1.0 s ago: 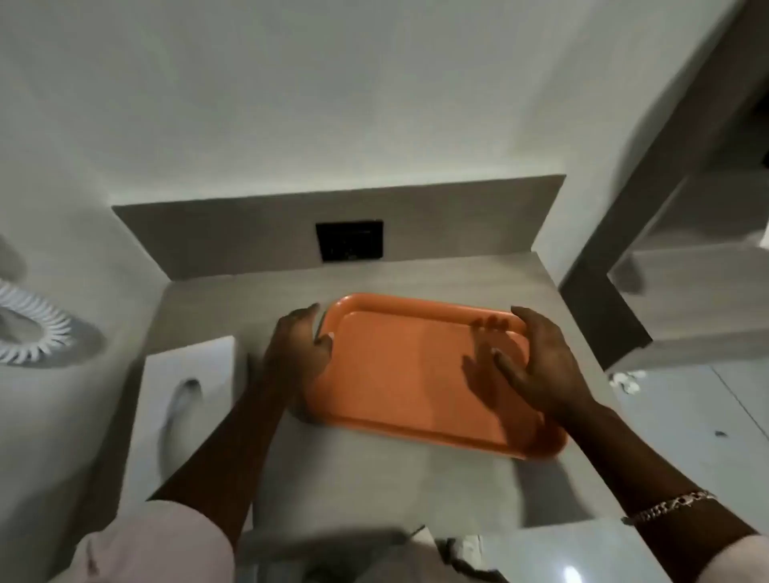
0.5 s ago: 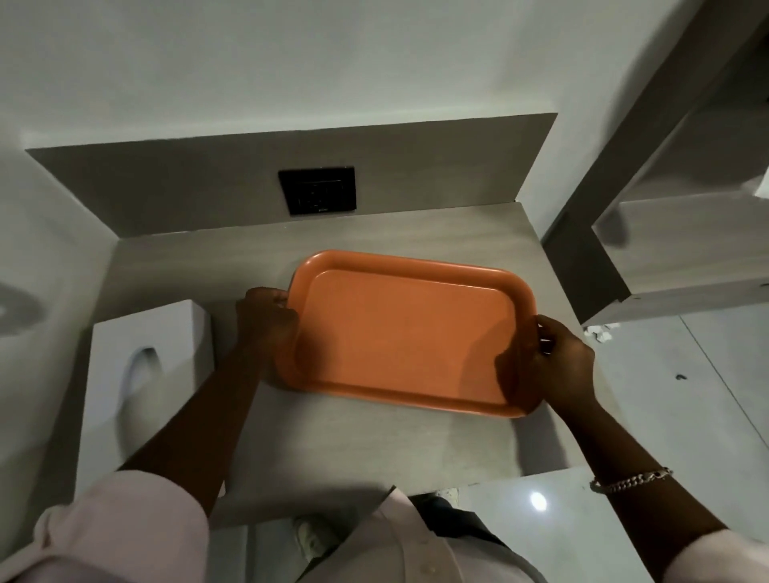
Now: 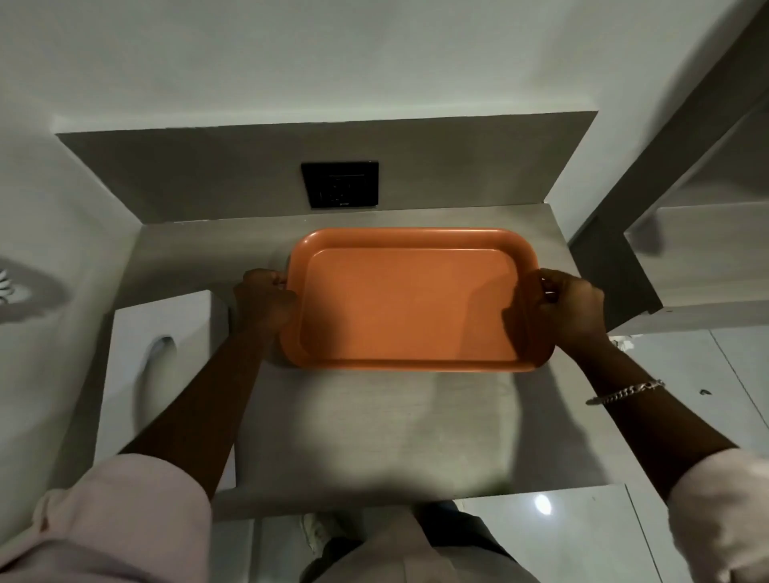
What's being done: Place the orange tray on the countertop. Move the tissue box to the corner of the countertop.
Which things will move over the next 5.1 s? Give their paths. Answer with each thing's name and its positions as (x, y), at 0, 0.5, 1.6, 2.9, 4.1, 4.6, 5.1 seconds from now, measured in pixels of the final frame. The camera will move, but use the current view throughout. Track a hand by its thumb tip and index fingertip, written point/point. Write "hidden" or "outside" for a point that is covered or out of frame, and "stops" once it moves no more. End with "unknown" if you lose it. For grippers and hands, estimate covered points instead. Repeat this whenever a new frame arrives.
orange plastic tray: (415, 301) (407, 300) (403, 272) (368, 261) stops
white tissue box: (163, 385) (163, 385) (163, 385) (163, 385) (127, 340) (110, 344) (118, 338)
left hand: (290, 296)/(301, 292) (285, 301)/(289, 297) (393, 372)/(368, 319) (238, 397)/(156, 364) (186, 350)/(78, 333) (168, 396)/(106, 369) (188, 426)/(123, 385)
right hand: (547, 297)/(529, 295) (523, 287)/(516, 278) (417, 365)/(432, 317) (294, 431)/(278, 368) (267, 444)/(251, 384) (233, 424)/(205, 361) (184, 391)/(126, 346)

